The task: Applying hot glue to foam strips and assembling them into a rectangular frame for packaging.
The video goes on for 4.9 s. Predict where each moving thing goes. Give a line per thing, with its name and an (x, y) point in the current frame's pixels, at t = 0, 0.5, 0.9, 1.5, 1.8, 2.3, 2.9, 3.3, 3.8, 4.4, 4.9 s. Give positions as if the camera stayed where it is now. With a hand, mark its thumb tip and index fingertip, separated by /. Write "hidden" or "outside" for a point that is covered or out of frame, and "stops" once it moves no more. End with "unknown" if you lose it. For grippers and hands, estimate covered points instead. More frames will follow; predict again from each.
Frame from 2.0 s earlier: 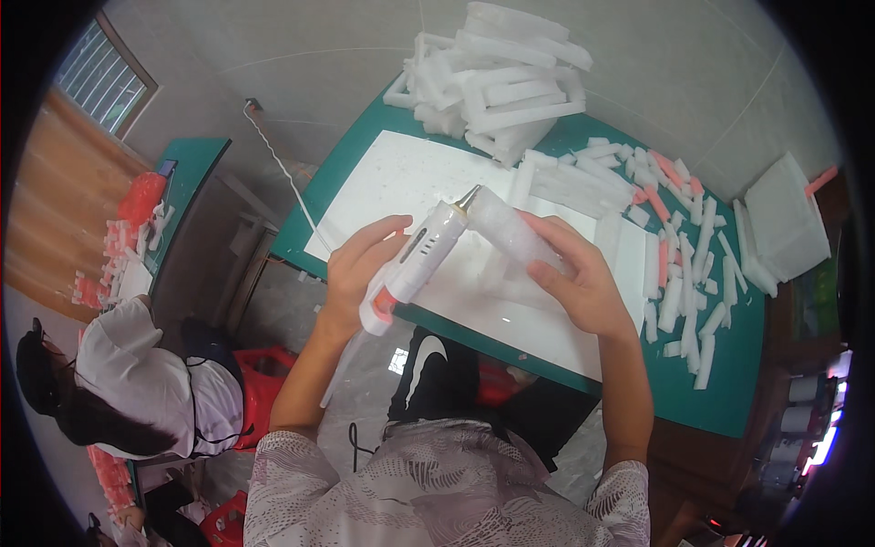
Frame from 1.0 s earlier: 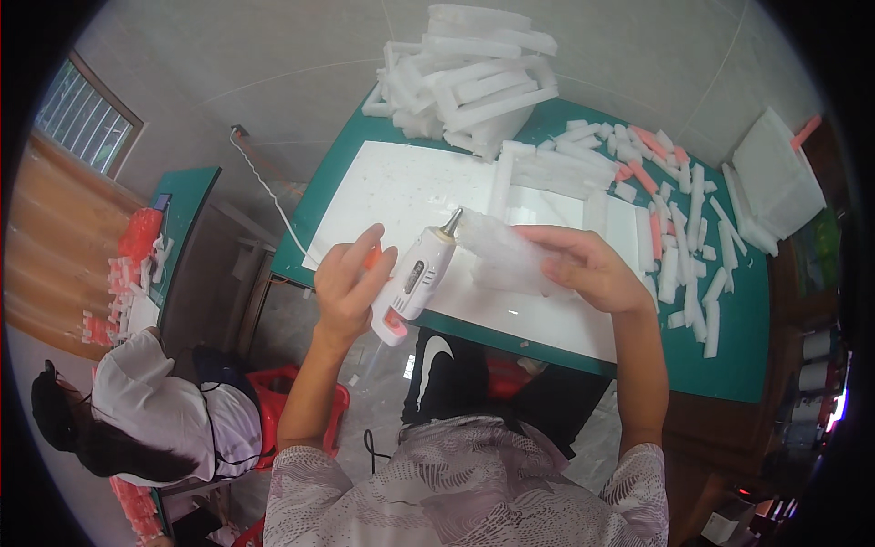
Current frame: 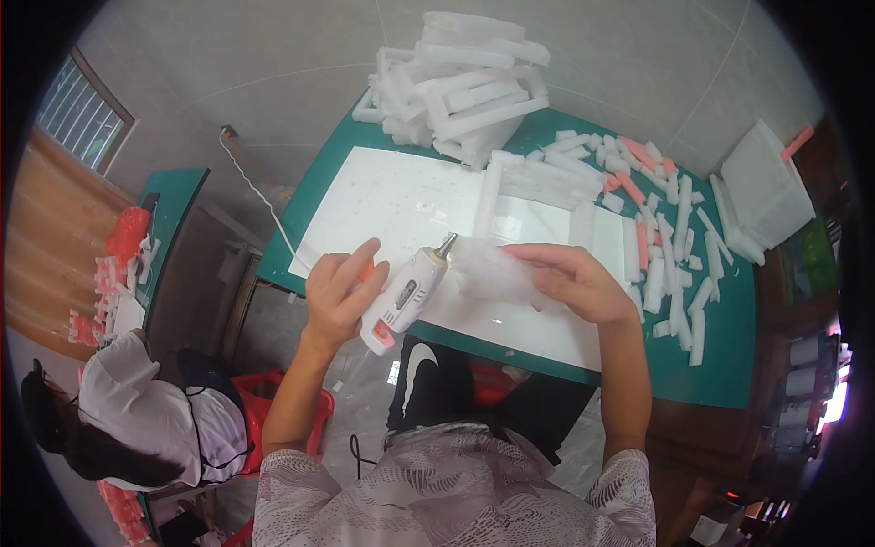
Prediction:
white hot glue gun: (406, 294) (409, 291) (407, 290) (401, 302) (381, 306) (379, 297) (405, 312) (398, 303) stops
white foam strip: (500, 271) (512, 275) (510, 276) (499, 279) (479, 276) (506, 270) (502, 280) (499, 282) (502, 283) (500, 288) (503, 291)
right hand: (534, 282)/(504, 256) (540, 276)/(508, 258) (540, 278)/(507, 259) (530, 284)/(501, 264) (512, 284)/(485, 264) (538, 292)/(514, 264) (532, 296)/(508, 264) (531, 296)/(505, 270) stops

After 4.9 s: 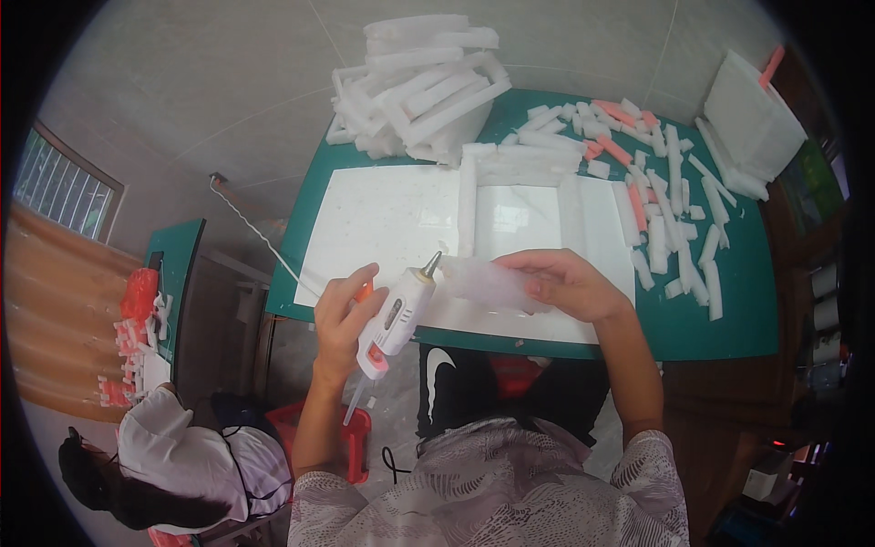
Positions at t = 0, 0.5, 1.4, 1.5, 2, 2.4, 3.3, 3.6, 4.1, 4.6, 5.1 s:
white hot glue gun: (396, 316) (395, 318) (396, 325) (396, 325) (397, 329) (397, 328) (366, 316) (368, 289) (362, 250) (372, 163) (344, 137)
white foam strip: (494, 284) (493, 286) (490, 281) (490, 281) (489, 282) (488, 280) (640, 190) (604, 209) (607, 211) (624, 167) (568, 73)
left hand: (384, 313)/(381, 290) (384, 317)/(379, 292) (382, 320)/(380, 299) (382, 320)/(380, 299) (386, 326)/(385, 301) (386, 325)/(384, 299) (369, 308)/(364, 292) (380, 292)/(378, 267) (371, 267)/(368, 242) (378, 182)/(381, 158) (334, 148)/(371, 114)
right hand: (523, 289)/(493, 268) (521, 289)/(490, 268) (514, 284)/(486, 265) (514, 284)/(486, 265) (514, 287)/(486, 267) (513, 284)/(486, 264) (650, 210)/(635, 175) (620, 229)/(592, 197) (627, 232)/(598, 197) (649, 189)/(621, 150) (600, 98)/(555, 62)

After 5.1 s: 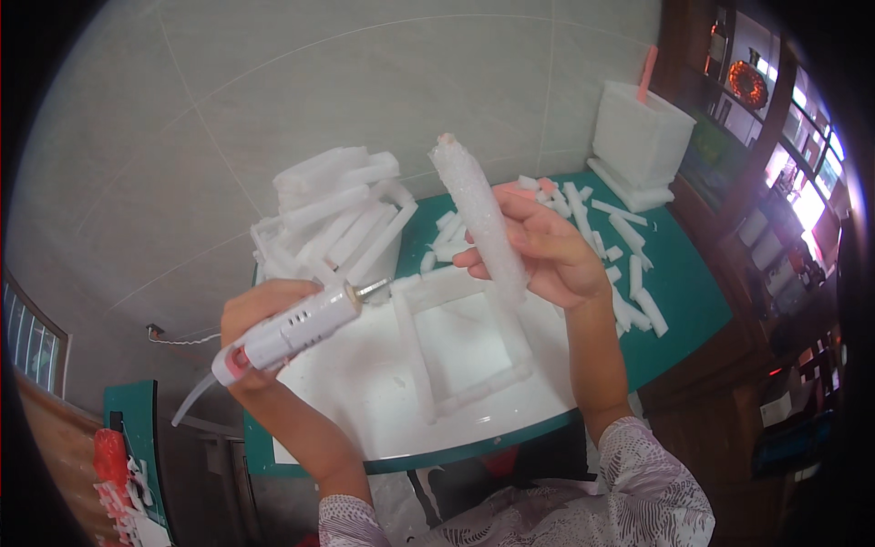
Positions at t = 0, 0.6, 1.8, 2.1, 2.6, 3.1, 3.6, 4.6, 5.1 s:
white hot glue gun: (294, 330) (295, 292) (320, 298) (322, 301) (331, 301) (331, 299) (333, 298) (336, 294) (324, 372)
white foam strip: (480, 216) (455, 204) (495, 251) (481, 257) (472, 263) (473, 263) (472, 263) (490, 231) (545, 281)
left hand: (292, 349)/(309, 295) (310, 311)/(302, 257) (332, 311)/(334, 282) (328, 324)/(339, 292) (342, 324)/(346, 291) (342, 323)/(345, 291) (343, 325)/(339, 295) (347, 314)/(348, 282) (314, 391)/(309, 369)
right hand: (514, 237)/(464, 202) (489, 227)/(451, 191) (537, 257)/(509, 225) (517, 260)/(485, 236) (512, 268)/(477, 245) (513, 263)/(478, 245) (515, 263)/(480, 244) (529, 243)/(498, 213) (570, 299)/(555, 251)

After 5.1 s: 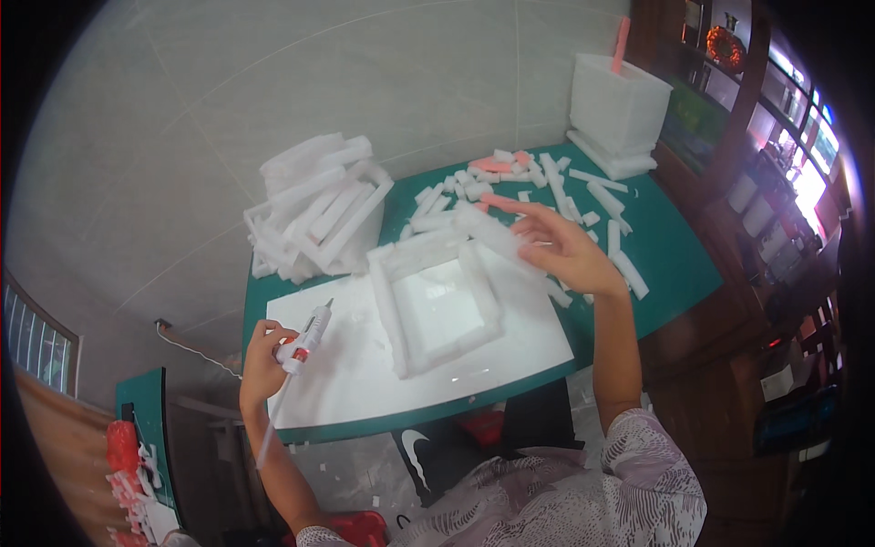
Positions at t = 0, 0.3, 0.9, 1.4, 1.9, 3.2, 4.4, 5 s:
white foam strip: (498, 238) (521, 262) (510, 270) (506, 272) (504, 272) (479, 289) stops
rectangular white foam frame: (435, 301) (435, 301) (435, 301) (431, 298) (435, 314) (454, 337) (452, 334) (449, 332)
left hand: (301, 359)/(296, 338) (294, 373)/(288, 349) (345, 293)/(344, 279) (419, 254)/(423, 231) (410, 270)/(419, 243) (429, 287)/(436, 255) stops
right hand: (524, 255)/(506, 210) (538, 274)/(527, 242) (523, 280)/(514, 257) (515, 283)/(508, 259) (512, 279)/(505, 256) (488, 287)/(477, 267) (485, 285)/(474, 267) (480, 285)/(470, 269)

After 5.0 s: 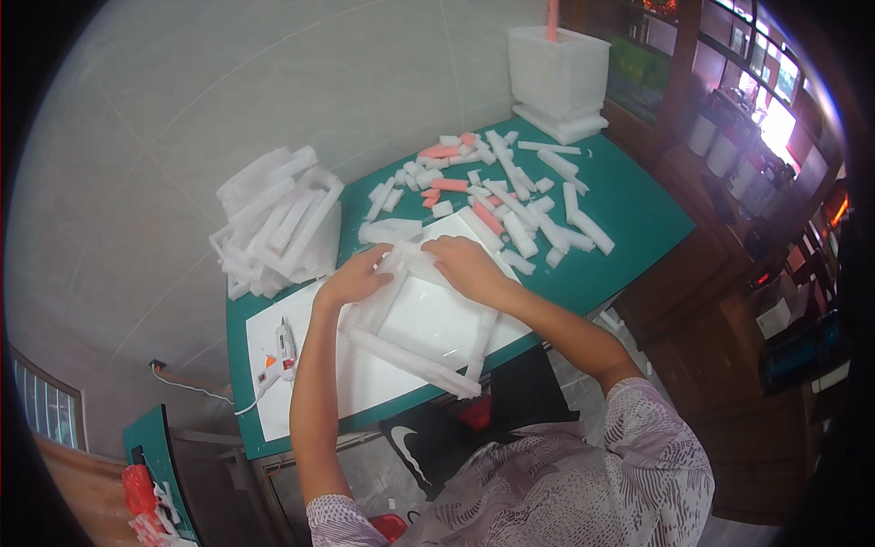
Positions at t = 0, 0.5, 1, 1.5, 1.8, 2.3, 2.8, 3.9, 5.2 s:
left hand: (391, 279)/(392, 249) (388, 280)/(391, 250) (390, 278)/(391, 250) (390, 276)/(391, 249) (391, 281)/(393, 252) (395, 277)/(394, 244) (390, 279)/(391, 247) (381, 265)/(386, 236) (261, 393)/(256, 369)
right hand: (440, 265)/(427, 252) (436, 268)/(426, 252) (440, 267)/(427, 251) (440, 267)/(428, 252) (441, 269)/(429, 254) (442, 264)/(428, 249) (442, 276)/(426, 255) (428, 278)/(415, 252) (423, 247)/(417, 244)

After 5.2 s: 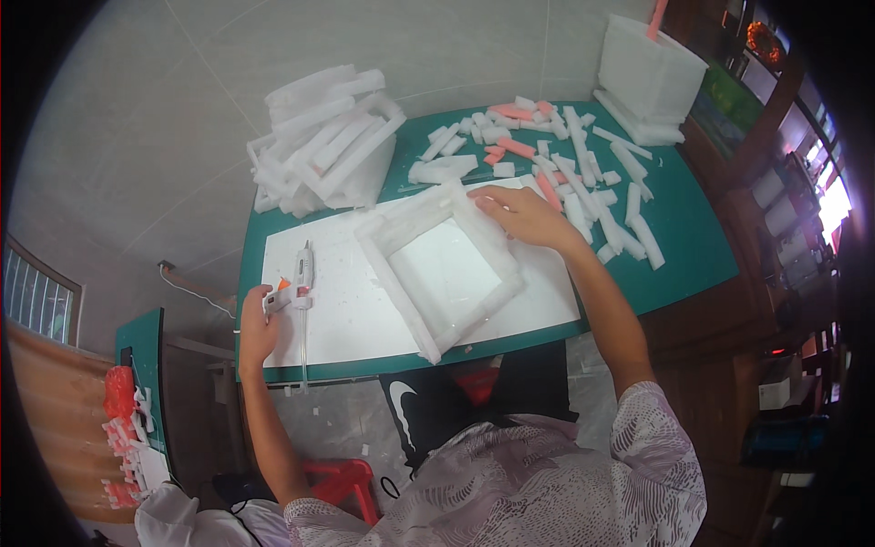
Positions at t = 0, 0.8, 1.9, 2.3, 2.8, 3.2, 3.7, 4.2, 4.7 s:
white hot glue gun: (301, 276) (302, 275) (297, 375) (369, 368) (373, 358) (374, 357) (374, 351) (374, 348) (362, 353)
white foam strip: (484, 230) (482, 229) (482, 229) (428, 264) (426, 263) stops
rectangular white foam frame: (440, 268) (441, 268) (371, 273) stops
left hand: (267, 314)/(268, 288) (280, 314)/(274, 279) (300, 385)/(292, 370) (370, 384)/(362, 363) (375, 374)/(365, 354) (376, 371)/(364, 354) (368, 364)/(357, 356) (366, 361)/(354, 356) (360, 368)/(346, 353)
right hand: (480, 202)/(473, 197) (531, 302)/(526, 266) (438, 330)/(439, 317) (435, 291)/(404, 273) (425, 289)/(406, 281) (424, 286)/(405, 277) (420, 280)/(404, 272) (422, 283)/(406, 274) (425, 291)/(409, 284)

